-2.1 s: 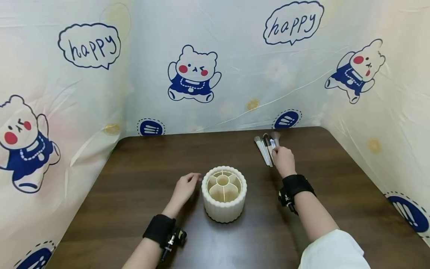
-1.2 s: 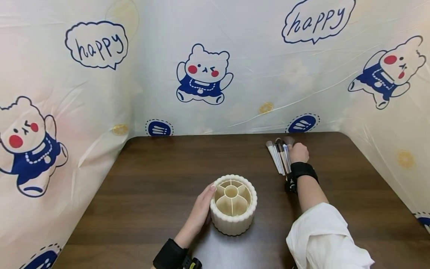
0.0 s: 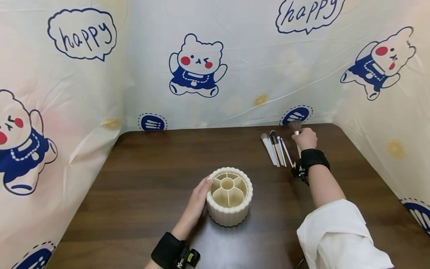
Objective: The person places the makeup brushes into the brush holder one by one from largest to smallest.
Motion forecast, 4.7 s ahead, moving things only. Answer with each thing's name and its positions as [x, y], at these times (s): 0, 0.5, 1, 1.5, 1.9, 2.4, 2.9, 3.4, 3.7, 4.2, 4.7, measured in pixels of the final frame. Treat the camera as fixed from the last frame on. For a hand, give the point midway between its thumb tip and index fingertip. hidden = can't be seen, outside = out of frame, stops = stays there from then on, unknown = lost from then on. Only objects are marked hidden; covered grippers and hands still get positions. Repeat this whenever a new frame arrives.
large fluffy powder brush: [298, 139] [293, 118] [251, 147] [235, 173] [233, 175] [231, 178] [231, 176] stops
right hand: [291, 137] [287, 113] [245, 143] [228, 175] [225, 179] [223, 182] [224, 182] [233, 159] [252, 128] [263, 131] [258, 143]

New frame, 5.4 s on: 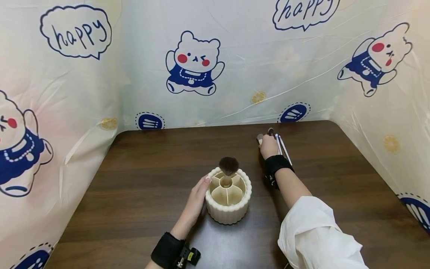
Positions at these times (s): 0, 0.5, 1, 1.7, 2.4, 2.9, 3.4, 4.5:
white brush with gray-pink head: [261, 142] [268, 148] [288, 143] hidden [252, 179] [251, 179] [249, 178] hidden
right hand: [255, 143] [256, 141] [261, 124] [243, 144] [228, 167] [229, 170] [227, 173] [259, 124]

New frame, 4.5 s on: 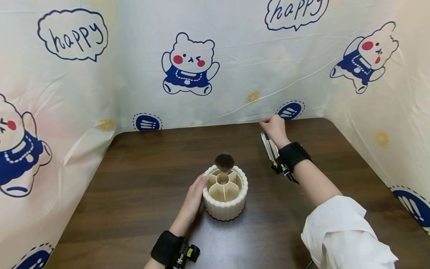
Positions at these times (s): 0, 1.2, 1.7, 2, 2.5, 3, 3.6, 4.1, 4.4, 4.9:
angled brush with dark ferrule: [272, 147] [272, 147] [266, 135] [266, 137] [265, 140] [268, 131] [261, 127] [243, 160] [240, 171] [235, 175]
thin pointed white brush: [265, 146] [265, 146] [265, 146] [261, 146] [248, 149] stops
right hand: [254, 123] [263, 137] [265, 137] [264, 139] [263, 142] [263, 133] [256, 121] [239, 158] [234, 171] [230, 179]

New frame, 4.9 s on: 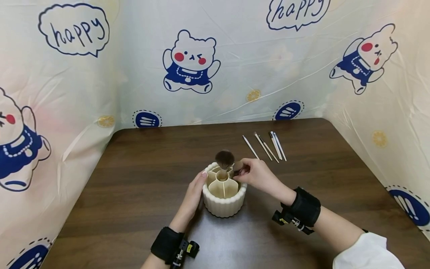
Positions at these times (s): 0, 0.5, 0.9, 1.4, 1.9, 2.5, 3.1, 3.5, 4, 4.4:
slim white eyeshadow brush: [263, 146] [263, 146] [263, 146] [263, 146] [263, 146] [255, 137] [259, 140] [263, 135] [269, 131] [260, 156]
right hand: [230, 177] [233, 172] [243, 159] [254, 134] [252, 137] [253, 142] [256, 141] [257, 129] [260, 124] [243, 157]

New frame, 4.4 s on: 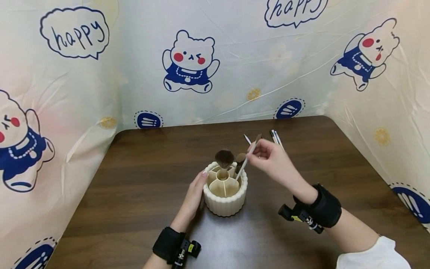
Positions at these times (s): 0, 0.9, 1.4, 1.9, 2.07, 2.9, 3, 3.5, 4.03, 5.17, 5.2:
slim white eyeshadow brush: [248, 158] [235, 181] [237, 184] [231, 164] stops
right hand: [242, 156] [229, 188] [230, 189] [238, 184] [236, 189] [240, 187] [240, 186] [240, 184] [239, 182] [238, 179] [238, 178]

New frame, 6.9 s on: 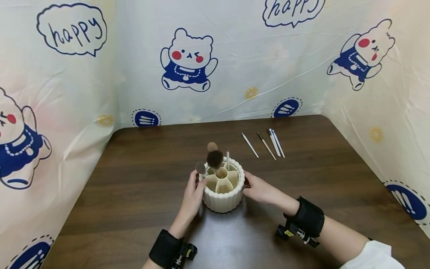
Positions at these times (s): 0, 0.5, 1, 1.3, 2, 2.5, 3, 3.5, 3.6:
thin lavender-white brush: [278, 143] [278, 143] [278, 143] [278, 143] [265, 131] [266, 132] [263, 128] [237, 122] [237, 129]
right hand: [237, 180] [260, 137] [270, 135] [270, 138] [270, 139] [269, 139] [264, 127] [247, 128] [241, 134]

